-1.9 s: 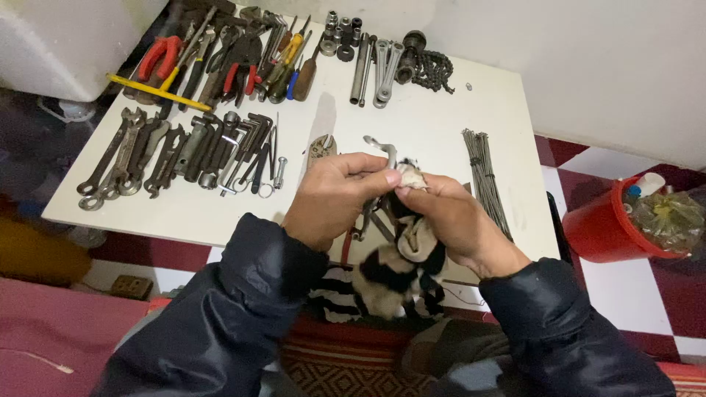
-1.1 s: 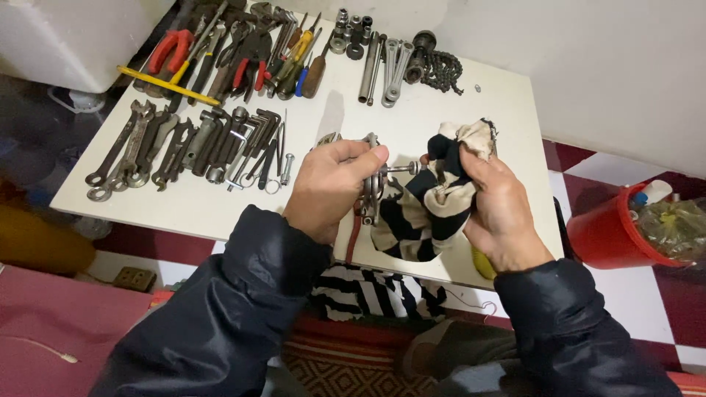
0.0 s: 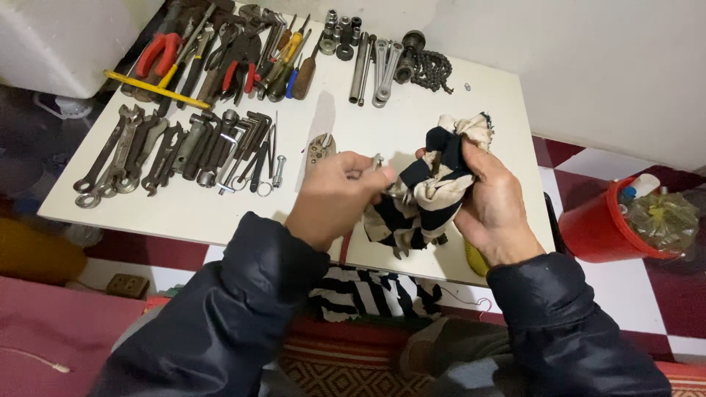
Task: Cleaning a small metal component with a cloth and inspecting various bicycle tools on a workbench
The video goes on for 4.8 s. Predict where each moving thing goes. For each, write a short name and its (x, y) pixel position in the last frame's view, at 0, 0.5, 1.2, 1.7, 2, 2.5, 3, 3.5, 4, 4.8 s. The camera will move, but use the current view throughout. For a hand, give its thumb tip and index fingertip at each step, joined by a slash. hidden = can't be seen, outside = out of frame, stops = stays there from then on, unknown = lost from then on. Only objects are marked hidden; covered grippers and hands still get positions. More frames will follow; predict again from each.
metal bicycle brake caliper: (384, 185) (394, 196) (386, 205) (372, 204) (383, 193) (378, 199) (362, 172) (338, 169) (344, 178) (367, 184)
black and cream striped cloth: (432, 185) (449, 175) (435, 181) (382, 174) (405, 180) (396, 188) (427, 152) (429, 157) (430, 142) (430, 142)
left hand: (393, 167)/(379, 174) (431, 210)/(404, 156) (405, 143)/(410, 180) (372, 158)/(380, 152) (398, 173)/(385, 151) (398, 173)/(382, 151) (367, 154)/(347, 136) (328, 124)/(338, 127) (362, 146)/(354, 143) (388, 154)/(363, 136)
right hand: (468, 137)/(436, 138) (474, 138)/(440, 140) (444, 142)/(447, 122) (399, 194)/(399, 176) (416, 182)/(423, 163) (409, 189)/(415, 172) (437, 134)/(443, 127) (447, 180)/(449, 172) (428, 201)/(437, 189) (402, 179)/(397, 157)

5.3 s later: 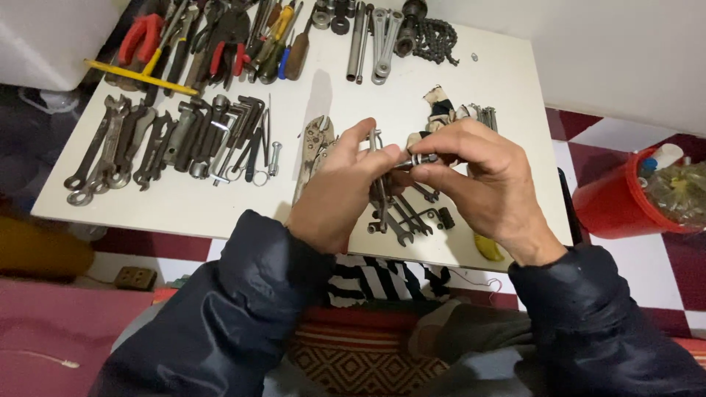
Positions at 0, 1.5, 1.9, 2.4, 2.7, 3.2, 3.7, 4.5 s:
metal bicycle brake caliper: (382, 176) (381, 180) (383, 180) (381, 181) (363, 167) (352, 173) (338, 170) (333, 161)
small dark open-end wrench: (421, 190) (421, 190) (421, 190) (421, 190) (421, 190) (421, 190) (421, 190) (374, 173)
left hand: (396, 145)/(373, 119) (392, 162)/(380, 123) (396, 155)/(384, 120) (410, 164)/(388, 125) (401, 154)/(372, 121) (373, 142)/(335, 122) (352, 136)/(325, 122) (347, 132)/(324, 110)
right hand: (414, 176)/(414, 150) (422, 176)/(417, 158) (425, 171)/(420, 155) (413, 187)/(408, 166) (446, 172)/(440, 141) (437, 213)/(431, 205) (401, 197)/(414, 197) (401, 181)/(403, 172)

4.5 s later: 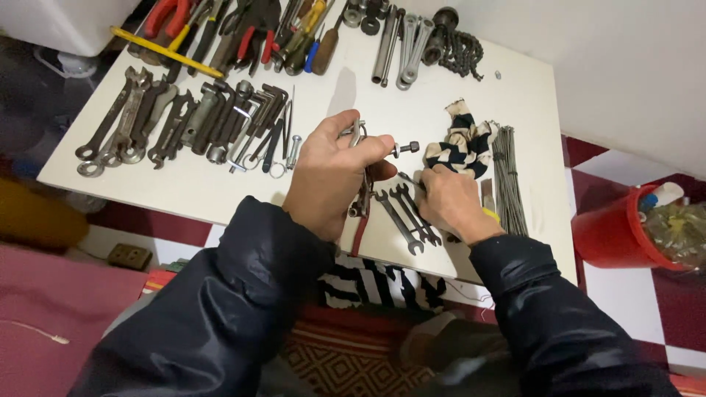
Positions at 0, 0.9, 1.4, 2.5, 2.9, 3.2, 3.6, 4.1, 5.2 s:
metal bicycle brake caliper: (363, 163) (364, 128) (374, 135) (378, 160) (380, 142) (381, 195) (388, 176) (391, 172) (392, 154)
small dark open-end wrench: (411, 182) hidden (499, 168) hidden hidden hidden (512, 176) hidden hidden
left hand: (386, 137)/(358, 111) (394, 124)/(354, 82) (404, 129)/(372, 88) (417, 139)/(395, 99) (419, 140)/(395, 85) (423, 157)/(413, 135) (424, 151)/(423, 116) (430, 149)/(416, 107) (419, 153)/(414, 101)
right hand: (416, 189)/(418, 180) (440, 170)/(417, 156) (439, 170)/(419, 155) (460, 188)/(442, 161) (447, 187)/(432, 172) (453, 186)/(437, 160) (479, 178)/(459, 155) (444, 197)/(429, 174) (454, 174)/(448, 156)

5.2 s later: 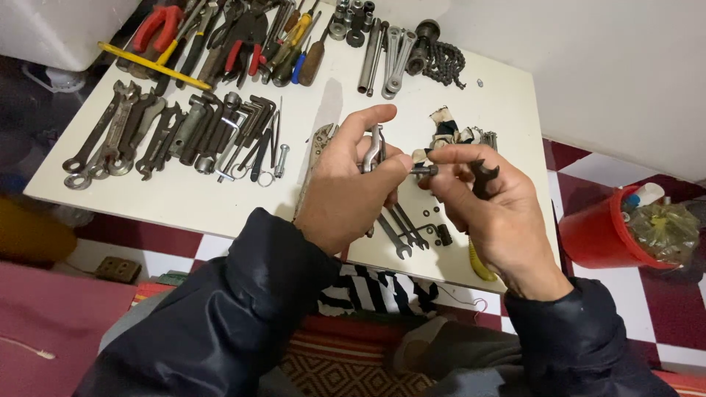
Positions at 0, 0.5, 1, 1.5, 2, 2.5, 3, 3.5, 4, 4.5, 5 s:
small dark open-end wrench: (480, 183) (469, 174) (472, 176) (474, 176) (472, 174) (468, 174) (478, 180) (475, 176) (485, 178) (479, 177) (476, 178)
right hand: (436, 178)/(431, 161) (442, 162)/(434, 179) (437, 177)/(426, 169) (434, 179)/(434, 166) (440, 175)/(433, 172) (442, 164)/(430, 177) (430, 186)/(436, 166) (442, 168)/(434, 162) (438, 180)/(443, 162) (431, 182)/(435, 164) (436, 177)/(432, 167)

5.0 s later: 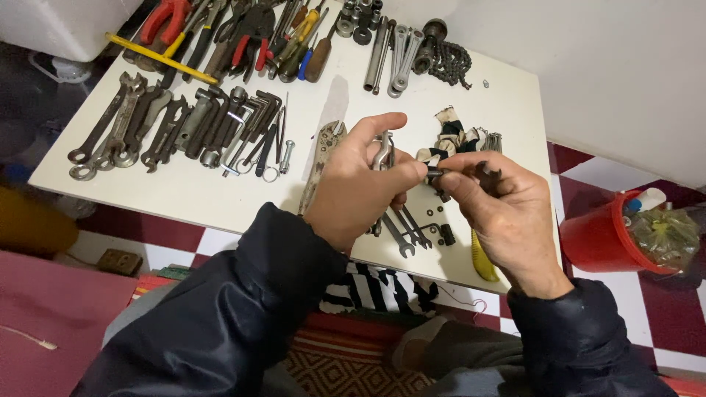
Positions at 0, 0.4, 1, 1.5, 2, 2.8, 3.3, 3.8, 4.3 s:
metal bicycle brake caliper: (385, 162) (389, 161) (389, 160) (381, 178) (386, 182) (383, 160) (391, 161) (390, 161) (399, 175)
small dark open-end wrench: (485, 179) (484, 173) (482, 183) (441, 177) (451, 205) (453, 228) (455, 218) (489, 193) (481, 151)
left hand: (418, 166)/(407, 120) (418, 168)/(414, 117) (416, 169)/(415, 117) (406, 150)/(398, 120) (411, 154)/(404, 129) (413, 156)/(401, 117) (405, 166)/(411, 123) (411, 174)/(416, 127) (425, 192)/(432, 148)
right hand: (445, 177)/(441, 166) (463, 154)/(438, 175) (445, 180)/(440, 180) (451, 190)/(435, 170) (446, 189)/(433, 169) (447, 202)/(445, 175) (455, 211)/(446, 189) (593, 189)/(494, 194) (488, 121)/(479, 121)

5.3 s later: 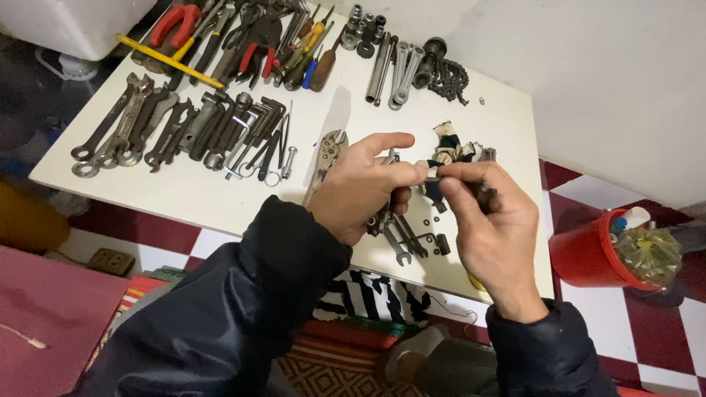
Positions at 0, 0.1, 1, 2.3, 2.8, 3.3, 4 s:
metal bicycle brake caliper: (390, 185) (394, 171) (398, 167) (387, 188) (384, 190) (408, 173) (397, 157)
small dark open-end wrench: (483, 196) (480, 190) (483, 194) (500, 198) (467, 215) (465, 180) (475, 172)
left hand: (422, 167)/(419, 141) (424, 169)/(422, 137) (426, 175)/(417, 134) (414, 158)/(405, 134) (414, 162)/(406, 140) (439, 183)/(454, 136) (417, 164)/(432, 126)
right hand: (446, 181)/(442, 173) (451, 172)/(438, 198) (459, 177)/(444, 186) (508, 206)/(505, 194) (463, 224)/(458, 207) (464, 143)/(468, 121) (523, 159)/(502, 134)

